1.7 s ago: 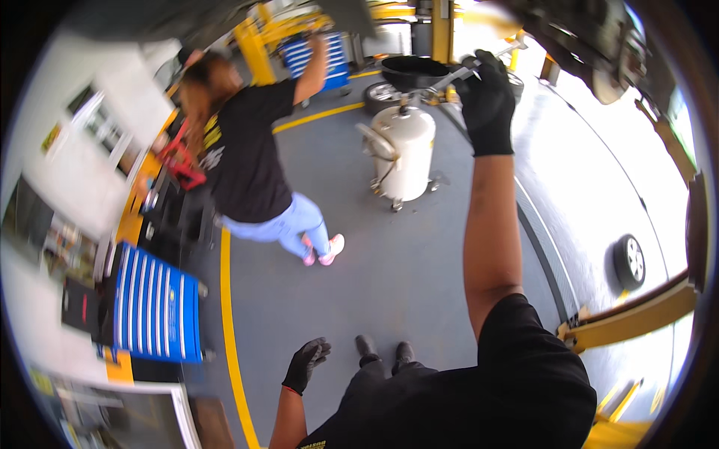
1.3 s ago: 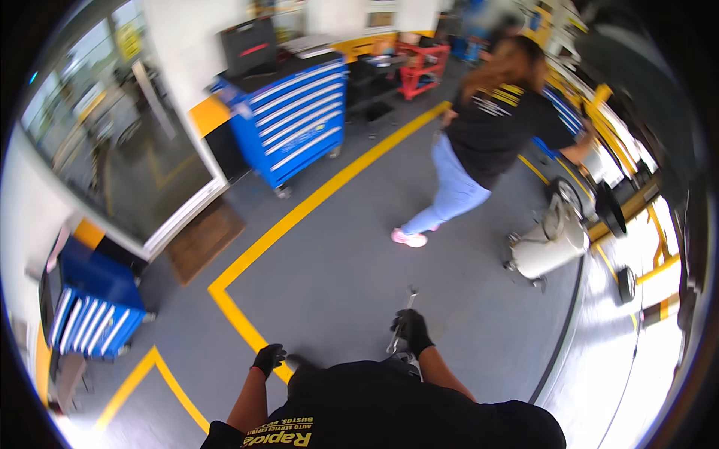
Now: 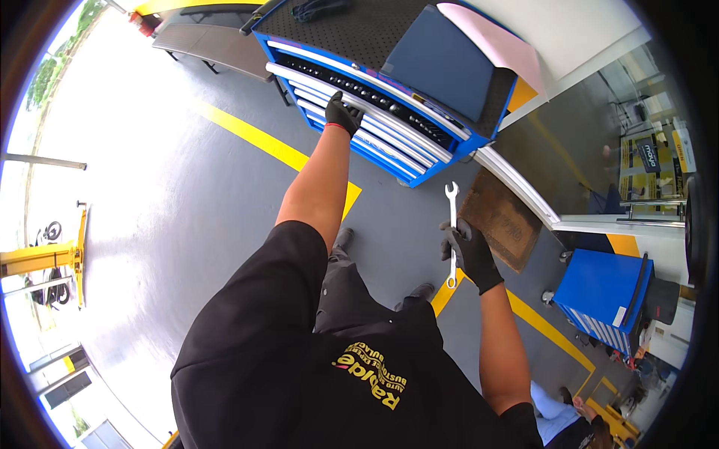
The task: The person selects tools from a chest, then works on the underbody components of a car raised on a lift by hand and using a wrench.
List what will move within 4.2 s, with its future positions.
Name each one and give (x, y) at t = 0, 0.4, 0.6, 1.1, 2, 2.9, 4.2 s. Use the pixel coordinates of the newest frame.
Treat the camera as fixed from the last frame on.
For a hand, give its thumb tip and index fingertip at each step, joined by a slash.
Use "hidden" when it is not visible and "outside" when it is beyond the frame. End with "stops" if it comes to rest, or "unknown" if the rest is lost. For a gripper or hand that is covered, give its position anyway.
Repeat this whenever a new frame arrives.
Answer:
silver combination wrench: (453, 236) (341, 130) (321, 120) (320, 117) hidden hidden hidden
blue tool chest drawer with silver handle: (359, 100) (316, 100) (295, 107) (291, 102) (311, 97) (390, 119) hidden
silver combination wrench: hidden hidden hidden hidden hidden (419, 254) outside
left hand: (337, 90)/(348, 94) (335, 135)/(341, 137) (317, 155)/(324, 161) (314, 170)/(321, 180) (305, 141)/(302, 143) (379, 273)/(374, 270) outside
right hand: (449, 230)/(444, 231) (332, 116)/(338, 125) (313, 109)/(319, 114) (319, 99)/(325, 106) (343, 174)/(351, 172) (428, 239)/(412, 233) outside

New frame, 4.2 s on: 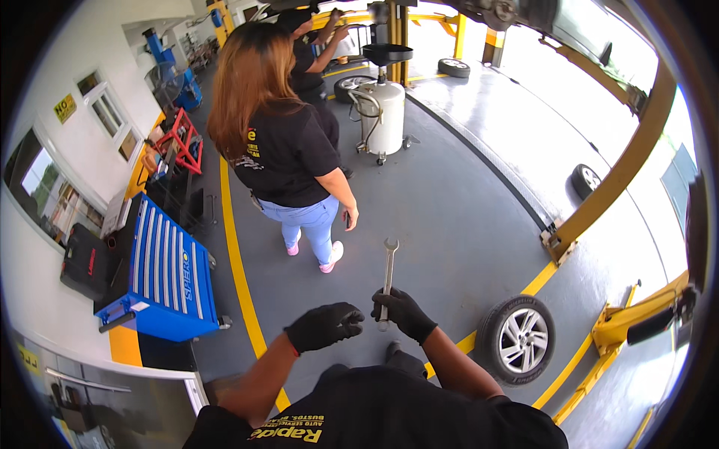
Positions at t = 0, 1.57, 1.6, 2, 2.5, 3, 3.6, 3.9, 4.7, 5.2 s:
silver combination wrench: (388, 283) (232, 144) (236, 141) (290, 152) (294, 82) (292, 45) stops
left hand: (358, 329)/(356, 318) (187, 195)/(189, 200) (189, 192)/(190, 197) (210, 114)/(211, 118) (245, 81)/(247, 84) (255, 55)/(257, 58) (266, 44)/(267, 46) (272, 45)/(273, 46) (274, 44)/(276, 46) (274, 39)/(276, 40)
right hand: (379, 297)/(374, 300) (228, 145)/(233, 149) (233, 142)/(237, 145) (286, 154)/(286, 158) (291, 84)/(292, 84) (290, 47)/(290, 49) (284, 40)/(285, 41) (285, 41)/(286, 42) stops

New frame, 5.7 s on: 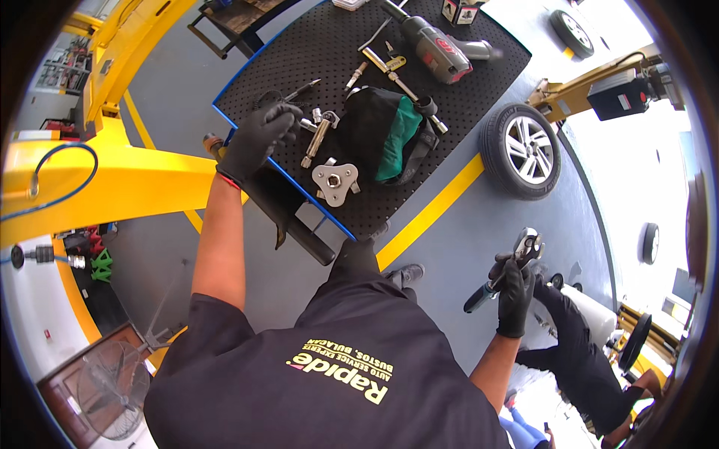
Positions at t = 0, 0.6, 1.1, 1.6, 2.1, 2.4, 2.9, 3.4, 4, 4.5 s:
silver combination wrench: (519, 267) (493, 361) outside outside outside outside outside outside outside (505, 444)
ratchet with blue and black handle: (503, 274) (479, 365) outside outside outside outside outside outside outside (503, 445)
left hand: (289, 118)/(299, 120) (454, 137)/(457, 143) (494, 415)/(490, 411) (512, 426)/(508, 423) outside outside outside outside outside/(521, 447) (589, 375)/(592, 368)
right hand: (513, 259)/(500, 257) (496, 356)/(481, 349) outside/(432, 447) outside outside outside outside outside outside (509, 442)/(505, 442)

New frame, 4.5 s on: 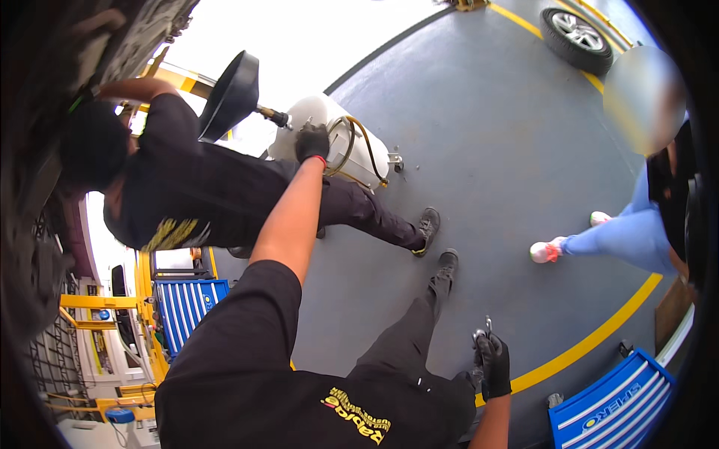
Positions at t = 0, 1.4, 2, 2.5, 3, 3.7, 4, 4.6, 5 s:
silver combination wrench: (488, 348) (572, 69) outside outside hidden hidden hidden hidden hidden
ratchet with blue and black handle: (480, 359) (579, 73) outside outside hidden hidden hidden hidden hidden
left hand: (324, 125)/(313, 128) (561, 50)/(564, 59) outside outside unknown
right hand: (483, 337)/(478, 346) (569, 67)/(568, 71) outside outside unknown

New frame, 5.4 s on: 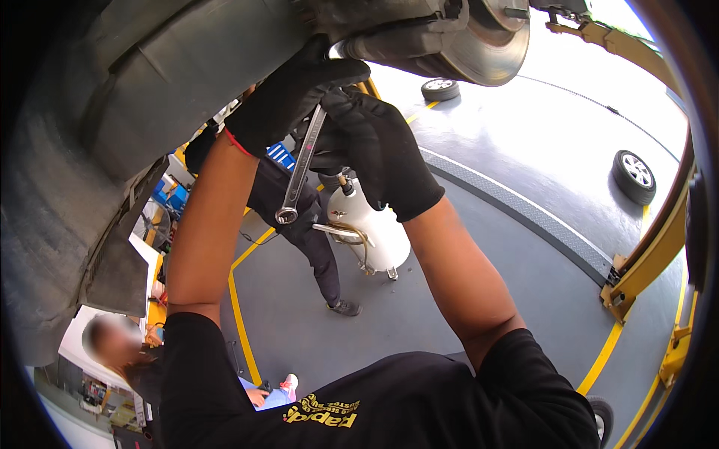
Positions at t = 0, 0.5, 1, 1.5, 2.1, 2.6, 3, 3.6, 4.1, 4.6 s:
silver combination wrench: (308, 144) (298, 145) (294, 147) (292, 151) (292, 155) (326, 149) (340, 142) (345, 142) (363, 155) hidden
ratchet with blue and black handle: (337, 140) (333, 150) (347, 140) (346, 142) (324, 167) (337, 152) (377, 140) (335, 148) (385, 125) (385, 119)
left hand: (353, 74)/(359, 41) (353, 82)/(347, 59) (355, 81)/(339, 54) (359, 79)/(344, 59) (358, 77)/(347, 53) (374, 75)/(350, 45) (374, 74)/(353, 55) (353, 61)/(334, 50) (370, 78)/(358, 48) (373, 79)/(373, 43)
right hand: (335, 97)/(319, 111) (343, 123)/(314, 141) (467, 129)/(445, 127) (468, 125)/(444, 124) (314, 144)/(297, 152) (335, 121)/(316, 130) (357, 106)/(349, 109) (332, 114)/(323, 103) (356, 83)/(347, 70) (346, 70)/(333, 66)

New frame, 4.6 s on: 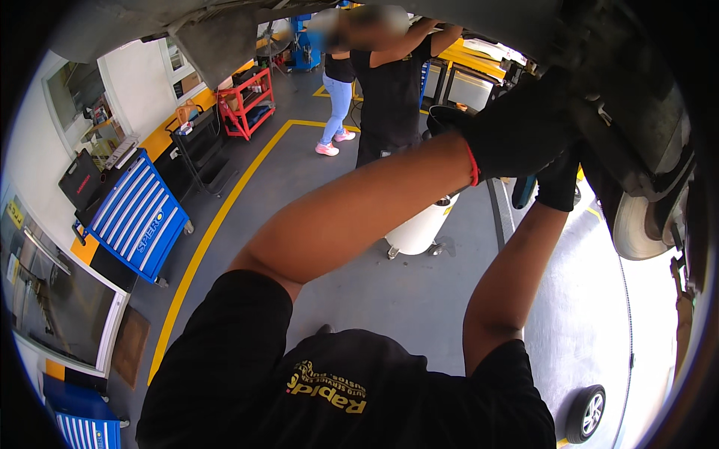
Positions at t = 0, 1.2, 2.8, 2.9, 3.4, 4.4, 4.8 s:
silver combination wrench: hidden (472, 157) (512, 158) (519, 160) (504, 153) (544, 180) (542, 191)
ratchet with blue and black handle: (531, 166) hidden (514, 173) (506, 178) (492, 165) (509, 114) (502, 144)
left hand: (565, 141)/(593, 123) (575, 132)/(583, 113) (587, 132)/(605, 122) (585, 135)/(603, 136) (582, 112)/(590, 119) (585, 91)/(583, 99) (580, 92)/(578, 102)
right hand: (548, 107)/(542, 92) (510, 96)/(505, 85) (569, 148)/(564, 139) (575, 153)/(573, 141) (534, 124)/(532, 125) (566, 129)/(571, 142) (560, 136)/(564, 134)

